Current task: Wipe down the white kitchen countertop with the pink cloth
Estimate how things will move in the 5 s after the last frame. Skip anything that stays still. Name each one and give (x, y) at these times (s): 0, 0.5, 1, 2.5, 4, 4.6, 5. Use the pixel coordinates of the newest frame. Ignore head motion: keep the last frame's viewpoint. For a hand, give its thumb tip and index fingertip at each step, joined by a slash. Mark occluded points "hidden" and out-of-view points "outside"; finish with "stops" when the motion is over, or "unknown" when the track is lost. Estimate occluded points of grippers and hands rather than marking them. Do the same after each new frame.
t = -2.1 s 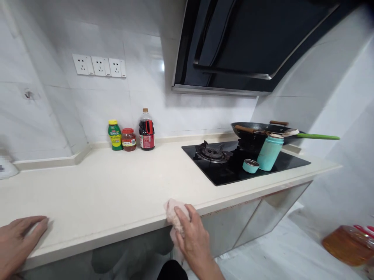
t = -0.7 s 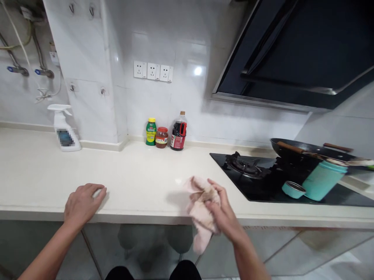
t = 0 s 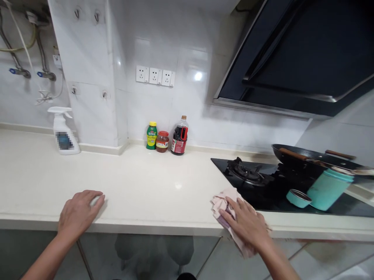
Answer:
pink cloth: (234, 218) (226, 199) (196, 174) (216, 186) (210, 180) (181, 168) (163, 164)
left hand: (101, 197)/(101, 197) (103, 198)/(101, 197) (105, 198)/(104, 196) (105, 198)/(104, 196) (89, 201)/(89, 194) stops
right hand: (221, 212)/(225, 199) (214, 194)/(216, 183) (185, 168)/(189, 163) (207, 184)/(208, 178) (199, 173)/(205, 167) (173, 164)/(174, 158) (155, 161)/(156, 155)

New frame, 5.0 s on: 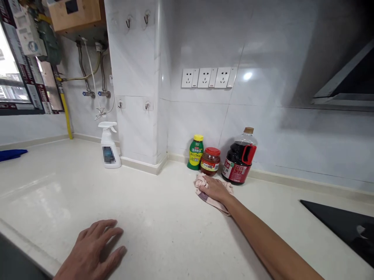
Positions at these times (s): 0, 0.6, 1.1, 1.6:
pink cloth: (213, 193) (152, 220) (248, 222) (203, 195)
left hand: (120, 249)/(121, 234) (116, 239)/(118, 226) (117, 244)/(120, 230) (118, 247)/(121, 232)
right hand: (200, 186)/(202, 176) (140, 231)/(135, 207) (236, 209)/(237, 198) (191, 188)/(194, 180)

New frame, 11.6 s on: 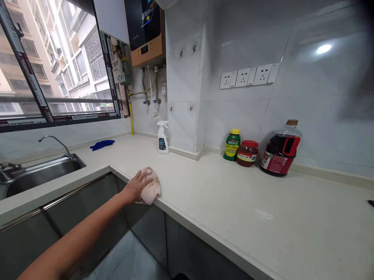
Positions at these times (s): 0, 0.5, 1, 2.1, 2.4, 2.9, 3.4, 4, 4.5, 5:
pink cloth: (148, 187) (175, 205) (273, 270) (240, 239) outside outside outside outside outside outside
left hand: (144, 200)/(153, 180) (174, 221)/(180, 200) (279, 279)/(274, 260) (209, 201)/(206, 196) (208, 202)/(205, 197) (207, 201)/(205, 197) (207, 201)/(205, 197) (207, 201)/(205, 197) (208, 203)/(206, 198) (210, 206)/(209, 199)

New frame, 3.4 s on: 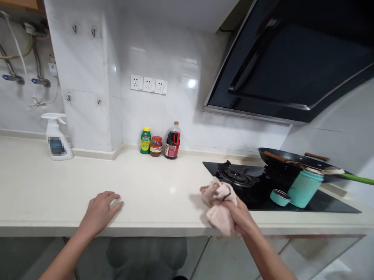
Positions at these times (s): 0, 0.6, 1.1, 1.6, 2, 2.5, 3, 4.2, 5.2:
pink cloth: (221, 205) (233, 209) (220, 207) (204, 176) (165, 178) (198, 182) (190, 192) (197, 222) (189, 225)
right hand: (221, 203)/(219, 193) (227, 197)/(225, 192) (207, 205)/(206, 199) (192, 169)/(195, 167) (152, 180)/(151, 170) (190, 177)/(189, 173) (177, 196)/(180, 185) (187, 244)/(187, 225) (190, 242)/(186, 229)

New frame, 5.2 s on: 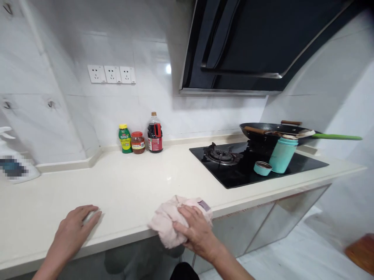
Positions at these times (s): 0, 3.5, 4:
pink cloth: (178, 219) (160, 173) (178, 161)
right hand: (181, 236)/(174, 226) (145, 176)/(145, 165) (166, 156)/(165, 155)

